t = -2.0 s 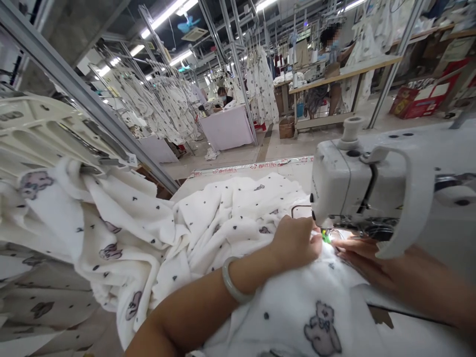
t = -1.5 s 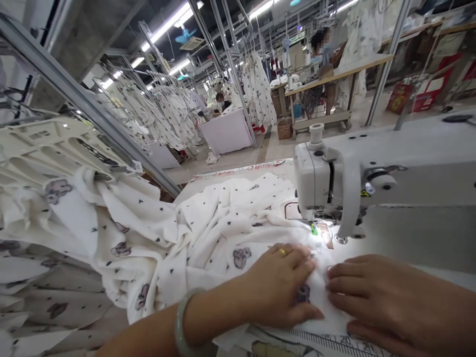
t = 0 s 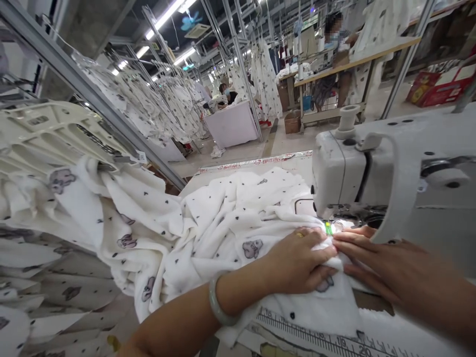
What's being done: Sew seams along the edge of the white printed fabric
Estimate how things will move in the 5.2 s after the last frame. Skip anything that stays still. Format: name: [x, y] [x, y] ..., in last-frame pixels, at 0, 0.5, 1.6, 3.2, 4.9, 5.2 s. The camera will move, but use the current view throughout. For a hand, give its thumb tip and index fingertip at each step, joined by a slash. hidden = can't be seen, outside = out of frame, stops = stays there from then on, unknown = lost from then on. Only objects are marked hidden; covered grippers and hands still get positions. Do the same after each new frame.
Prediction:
white printed fleece fabric: [237, 230] [236, 226] [237, 224] [237, 219] [240, 222] [241, 222]
left hand: [338, 273]/[335, 256] [335, 270]/[337, 251] [332, 267]/[335, 248] [314, 261]/[335, 252] [329, 267]/[337, 265] [326, 262]/[334, 258]

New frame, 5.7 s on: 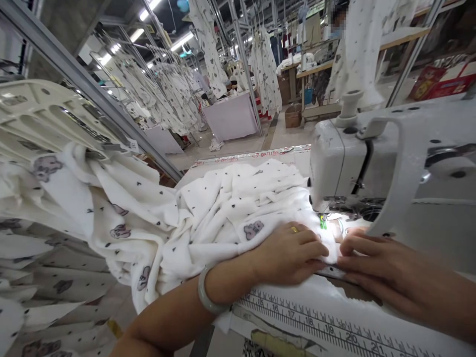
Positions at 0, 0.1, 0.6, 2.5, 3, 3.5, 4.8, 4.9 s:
white printed fleece fabric: [237, 214] [236, 214] [237, 214] [232, 208] [221, 209] [198, 244] [189, 251] [188, 253]
left hand: [326, 262]/[323, 257] [328, 264]/[324, 263] [324, 261]/[325, 265] [307, 232]/[314, 229] [296, 226]/[291, 206] [269, 281]/[268, 265] [243, 301]/[258, 305] [244, 297]/[258, 299]
right hand: [350, 279]/[336, 276] [349, 283]/[336, 279] [357, 289]/[342, 285] [341, 260]/[327, 228] [358, 245]/[343, 239] [310, 262]/[280, 248] [288, 272]/[274, 266] [283, 291]/[275, 285]

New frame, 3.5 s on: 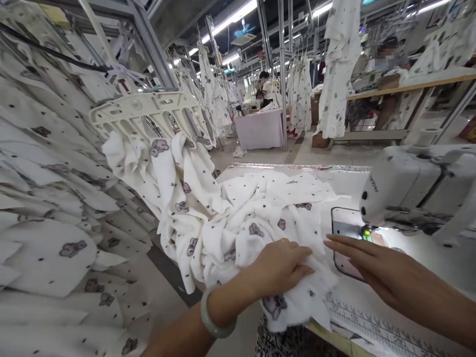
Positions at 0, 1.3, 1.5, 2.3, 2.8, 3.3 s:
white printed fleece fabric: [245, 228] [251, 227] [250, 228] [259, 219] [259, 215] [255, 216]
left hand: [312, 271]/[308, 259] [298, 275]/[316, 278] [299, 272]/[316, 274] [326, 245]/[333, 246] [321, 250]/[319, 251] [324, 251]/[322, 243]
right hand: [356, 261]/[328, 243] [337, 263]/[325, 254] [337, 273]/[329, 267] [327, 259]/[321, 265] [326, 255]/[318, 266] [326, 258]/[321, 261]

